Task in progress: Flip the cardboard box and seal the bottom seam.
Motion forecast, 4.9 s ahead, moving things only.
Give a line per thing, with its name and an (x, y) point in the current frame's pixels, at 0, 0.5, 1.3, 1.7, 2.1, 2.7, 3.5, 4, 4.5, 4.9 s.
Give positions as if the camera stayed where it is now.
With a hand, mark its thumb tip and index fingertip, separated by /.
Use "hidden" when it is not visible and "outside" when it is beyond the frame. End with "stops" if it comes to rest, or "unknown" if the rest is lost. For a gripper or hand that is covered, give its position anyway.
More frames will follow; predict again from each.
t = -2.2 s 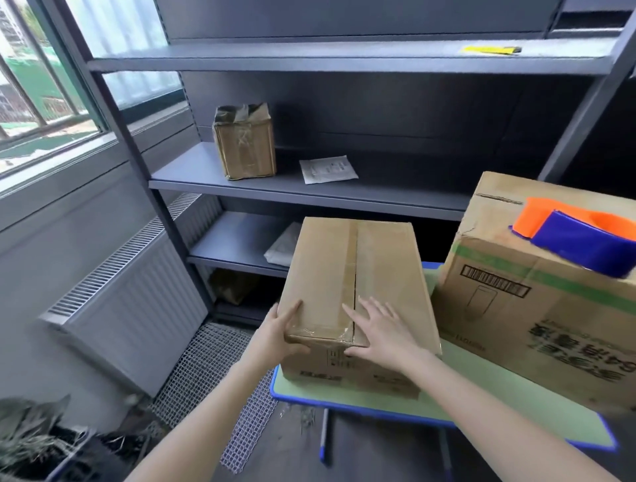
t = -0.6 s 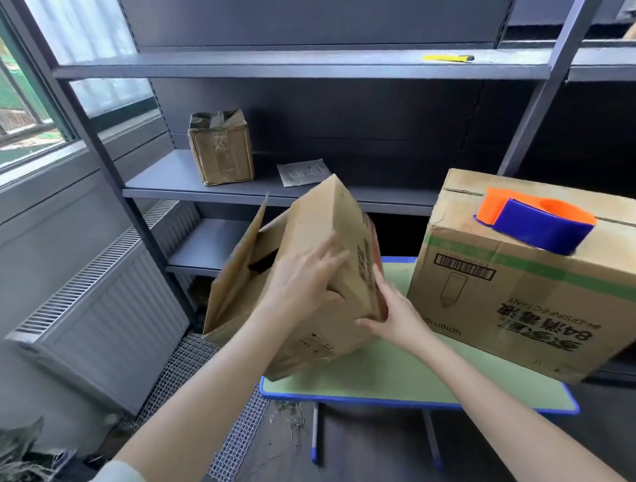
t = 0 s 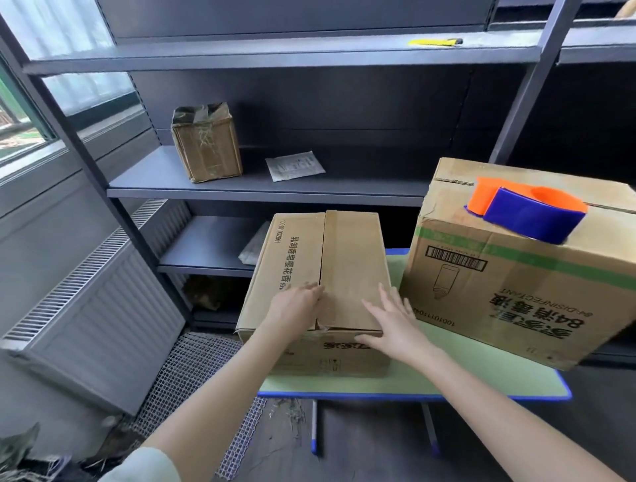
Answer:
medium cardboard box with black print: (318, 288) (325, 284) (322, 293) (317, 308) (316, 317) (311, 305) stops
orange and blue tape dispenser: (527, 209) (527, 209) (527, 209) (527, 209) (527, 209) (527, 209) (527, 209) (511, 205) (483, 200) (360, 243)
left hand: (319, 296)/(324, 277) (296, 303)/(277, 286) (277, 317)/(291, 287) (320, 326)/(313, 321) (323, 338)/(310, 302) (323, 360)/(309, 299) (346, 291)/(345, 280) (444, 233)/(448, 213) (423, 221)/(425, 200) (310, 227)/(326, 234)
right hand: (352, 334)/(360, 290) (305, 339)/(295, 301) (286, 363)/(306, 302) (362, 393)/(324, 324) (377, 400)/(323, 338) (351, 353)/(337, 298) (366, 272)/(368, 258) (522, 209)/(541, 187) (488, 204)/(500, 195) (368, 239)/(375, 240)

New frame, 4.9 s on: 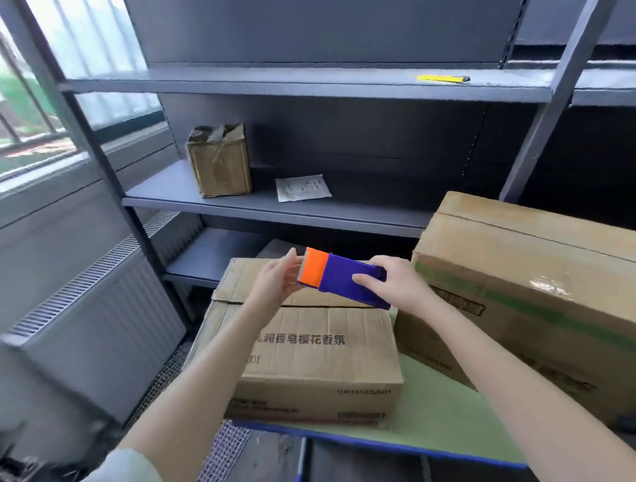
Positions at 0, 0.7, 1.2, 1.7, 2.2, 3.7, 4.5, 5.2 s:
orange and blue tape dispenser: (345, 276) (298, 305) (271, 291) (279, 284) (278, 293) (266, 288) (271, 288) (330, 298)
left hand: (296, 254)/(312, 263) (263, 298)/(268, 299) (222, 286)/(222, 291) (189, 287)/(191, 291) (195, 297)/(197, 301) (224, 283)/(221, 295) (241, 288)/(245, 269) (240, 295)/(247, 269)
right hand: (352, 273)/(359, 274) (303, 320)/(300, 274) (273, 298)/(260, 256) (285, 276)/(268, 254) (281, 284)/(268, 262) (272, 280)/(245, 257) (274, 282)/(253, 261) (334, 279)/(305, 266)

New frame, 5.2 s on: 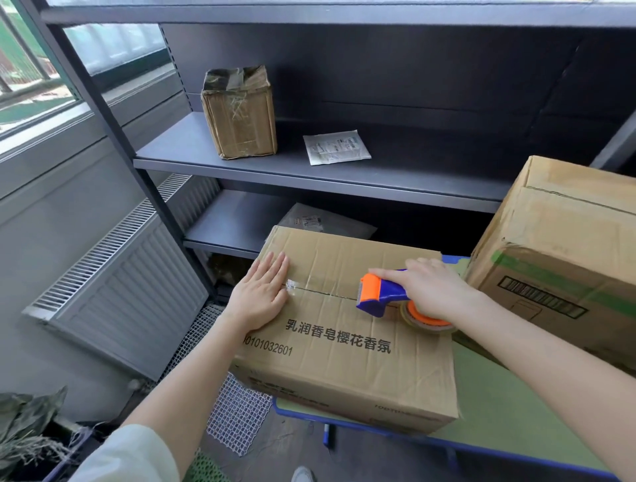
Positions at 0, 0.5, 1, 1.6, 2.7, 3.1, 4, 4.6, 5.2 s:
medium cardboard box with black print: (353, 323) (353, 323) (330, 327) (329, 332) (330, 331) stops
orange and blue tape dispenser: (396, 295) (395, 297) (381, 302) (421, 309) (467, 326) (472, 331) (530, 363) (489, 355) (490, 364)
left hand: (285, 286)/(287, 252) (353, 315)/(333, 269) (324, 311)/(326, 273) (328, 316)/(328, 275) (409, 341)/(382, 285) (432, 354)/(405, 295) (440, 335)/(417, 293) (448, 328)/(425, 286) (435, 325)/(424, 283)
right hand: (399, 272)/(362, 254) (394, 283)/(367, 257) (386, 286)/(353, 264) (430, 290)/(387, 263) (478, 307)/(434, 278) (482, 311)/(438, 283) (534, 346)/(489, 314) (497, 347)/(459, 317) (509, 370)/(476, 323)

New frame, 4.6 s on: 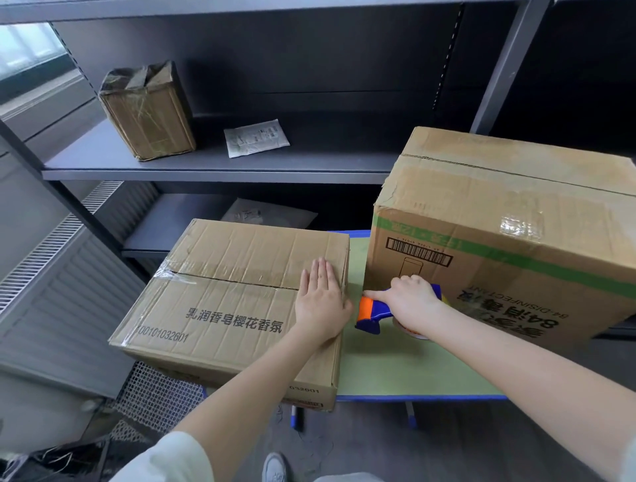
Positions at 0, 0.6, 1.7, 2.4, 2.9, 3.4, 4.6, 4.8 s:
medium cardboard box with black print: (243, 308) (243, 308) (243, 308) (243, 308) (247, 308) (247, 310) (254, 315) (256, 314)
orange and blue tape dispenser: (388, 311) (394, 320) (393, 216) (436, 180) (445, 186) stops
left hand: (346, 292)/(325, 258) (337, 292)/(324, 255) (353, 290)/(337, 259) (351, 293)/(344, 261) (267, 290)/(266, 265) (248, 296)/(238, 270) (221, 318)/(222, 290) (219, 319)/(221, 291)
right hand: (392, 303)/(361, 282) (407, 322)/(381, 285) (382, 247)/(422, 166) (429, 191)/(428, 151) (311, 275)/(310, 239) (243, 345)/(282, 283) (173, 420)/(223, 327) (150, 437)/(211, 335)

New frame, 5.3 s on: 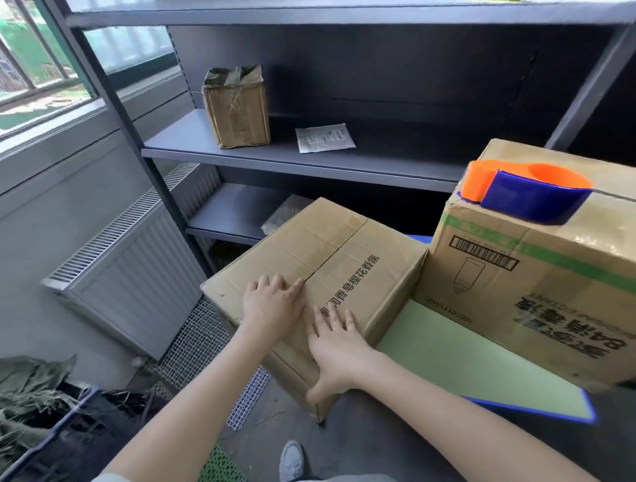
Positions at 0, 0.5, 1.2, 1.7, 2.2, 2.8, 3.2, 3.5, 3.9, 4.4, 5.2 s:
medium cardboard box with black print: (318, 293) (328, 286) (333, 277) stops
orange and blue tape dispenser: (525, 191) (525, 191) (525, 191) (525, 191) (515, 189) (434, 216) (346, 263) (318, 275) (316, 277) (295, 300) (320, 310)
left hand: (307, 294)/(303, 270) (343, 309)/(325, 278) (357, 340)/(346, 274) (388, 271)/(380, 263) (442, 237)/(443, 219) (380, 197)/(398, 206) (308, 266)/(310, 270) (285, 285)/(284, 286) (274, 274)/(275, 275) (222, 294)/(223, 301) (221, 299)/(221, 308)
right hand: (309, 392)/(309, 312) (392, 347)/(360, 298) (370, 333)/(366, 288) (440, 252)/(413, 229) (508, 196)/(532, 165) (432, 220)/(432, 185) (347, 292)/(347, 249) (326, 286)/(326, 250) (328, 286)/(318, 239) (308, 285)/(266, 255) (316, 302)/(294, 262)

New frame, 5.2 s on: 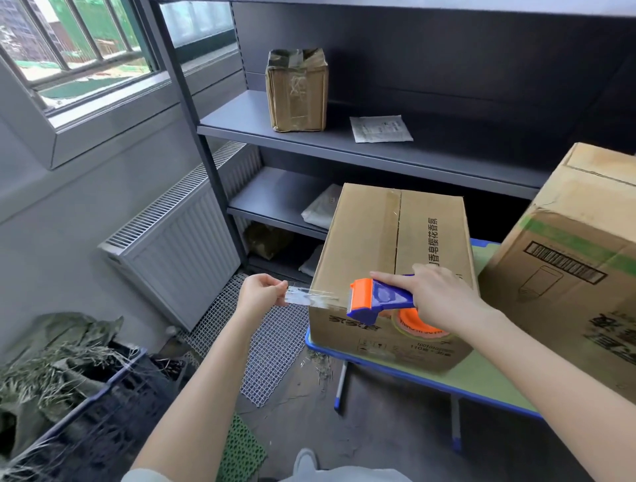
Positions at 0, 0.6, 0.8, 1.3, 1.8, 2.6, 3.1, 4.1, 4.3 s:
medium cardboard box with black print: (395, 273) (395, 273) (395, 273) (395, 273) (393, 270) (400, 272) (404, 269) (409, 262) (403, 255)
orange and blue tape dispenser: (392, 302) (386, 303) (386, 302) (377, 296) (407, 291) (461, 303) (484, 309) (476, 312) (449, 305)
left hand: (285, 281)/(285, 290) (309, 300)/(303, 309) (298, 296)/(304, 302) (314, 275)/(315, 287) (313, 271)/(305, 266) (317, 273)/(309, 268) (317, 276)/(318, 277) (401, 322)/(403, 299) (381, 300)/(384, 284)
right hand: (388, 294)/(370, 251) (387, 291)/(366, 252) (387, 291)/(366, 252) (384, 278)/(359, 244) (414, 271)/(377, 248) (467, 282)/(423, 262) (492, 287)/(448, 267) (478, 290)/(440, 267) (451, 285)/(416, 260)

